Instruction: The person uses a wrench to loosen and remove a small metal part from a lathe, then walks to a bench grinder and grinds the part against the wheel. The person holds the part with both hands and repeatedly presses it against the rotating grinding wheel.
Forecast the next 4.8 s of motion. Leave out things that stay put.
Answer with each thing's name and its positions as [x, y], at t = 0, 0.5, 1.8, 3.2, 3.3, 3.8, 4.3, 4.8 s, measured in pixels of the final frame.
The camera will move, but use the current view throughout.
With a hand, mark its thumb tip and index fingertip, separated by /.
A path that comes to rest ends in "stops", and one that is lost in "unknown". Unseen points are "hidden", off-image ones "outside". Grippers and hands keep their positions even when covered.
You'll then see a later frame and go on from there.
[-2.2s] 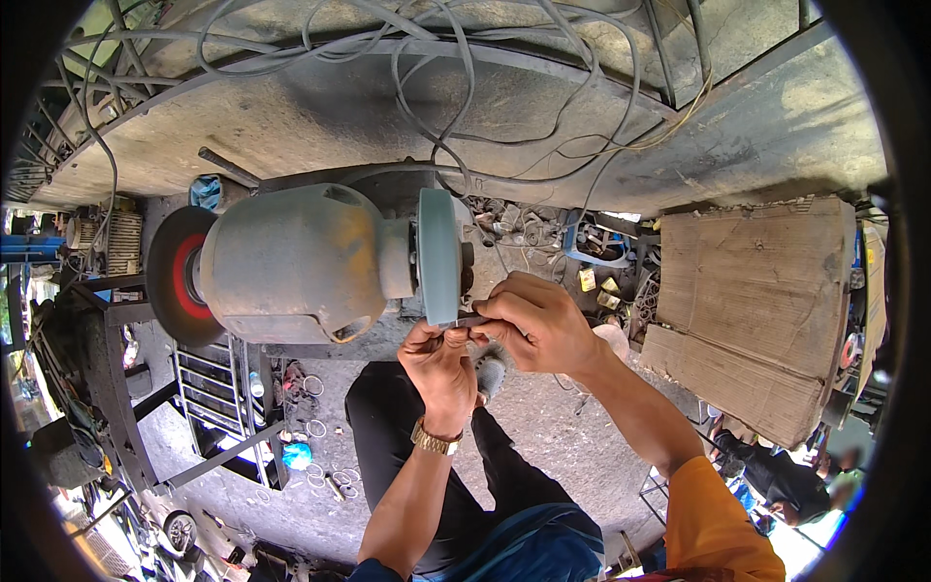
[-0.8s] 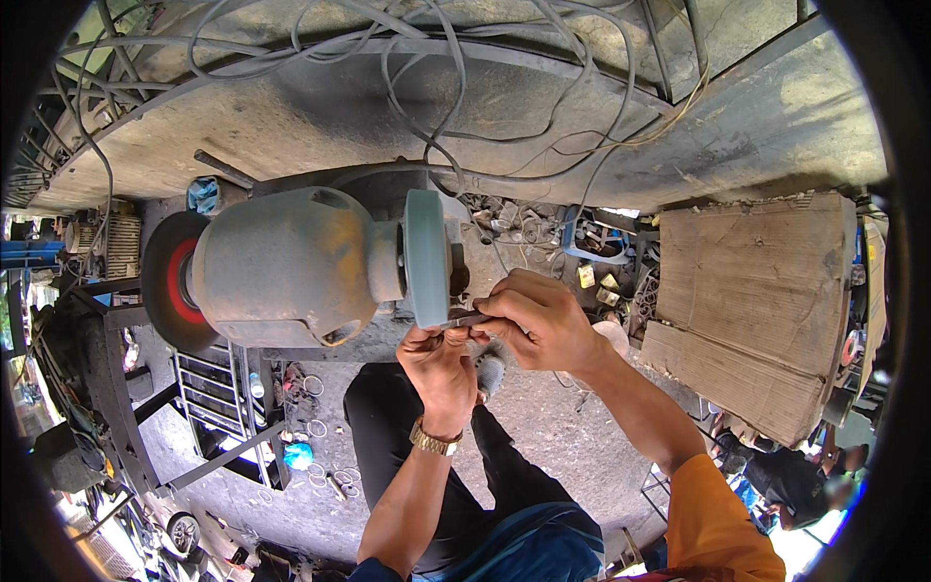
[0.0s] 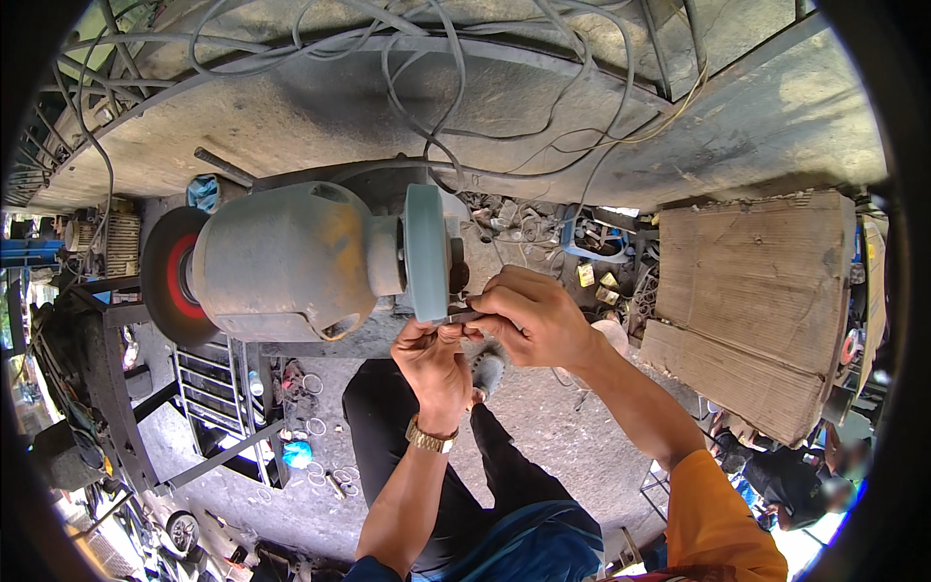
small dark metal bar: [458, 317] [464, 318] [459, 319] [535, 368] [537, 369] [540, 368] [538, 337] [450, 283]
left hand: [451, 323]/[448, 314] [460, 320]/[458, 313] [455, 322]/[451, 316] [541, 364]/[523, 353] [527, 359]/[526, 360] [537, 365]/[528, 357] [534, 348]/[519, 328] [506, 373]/[492, 361]
right hand: [478, 327]/[487, 313] [485, 325]/[501, 311] [473, 331]/[484, 312] [548, 356]/[559, 349] [550, 358]/[563, 352] [549, 373]/[558, 346] [530, 346]/[539, 325] [453, 284]/[458, 283]

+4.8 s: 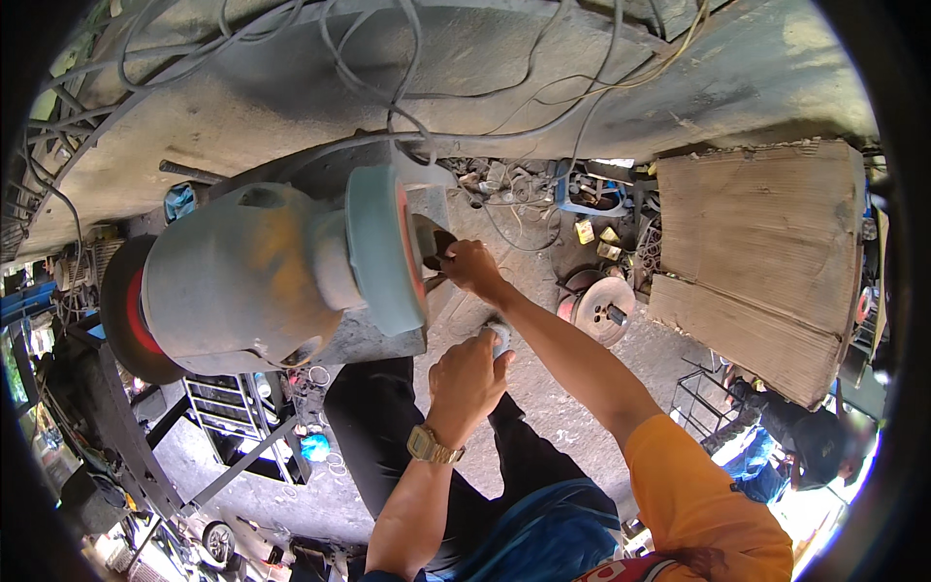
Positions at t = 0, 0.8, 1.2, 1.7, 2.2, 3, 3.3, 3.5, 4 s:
small dark metal bar: [441, 259] [500, 263] [534, 326] [528, 337] [505, 338] [455, 318] [451, 315] [449, 313] [444, 315]
left hand: [510, 356]/[493, 344] [498, 339]/[488, 328] [532, 330]/[525, 310] [526, 344]/[519, 326] [507, 346]/[491, 325] [448, 334]/[448, 319] [445, 329]/[447, 320] [446, 324]/[443, 317] [435, 326]/[437, 319]
right hand: [444, 259]/[450, 258] [520, 269]/[514, 274] [554, 328]/[539, 321] [533, 353]/[539, 326] [518, 351]/[521, 329] [488, 331]/[481, 307] [491, 328]/[480, 306] [492, 324]/[479, 304] [479, 324]/[468, 303]

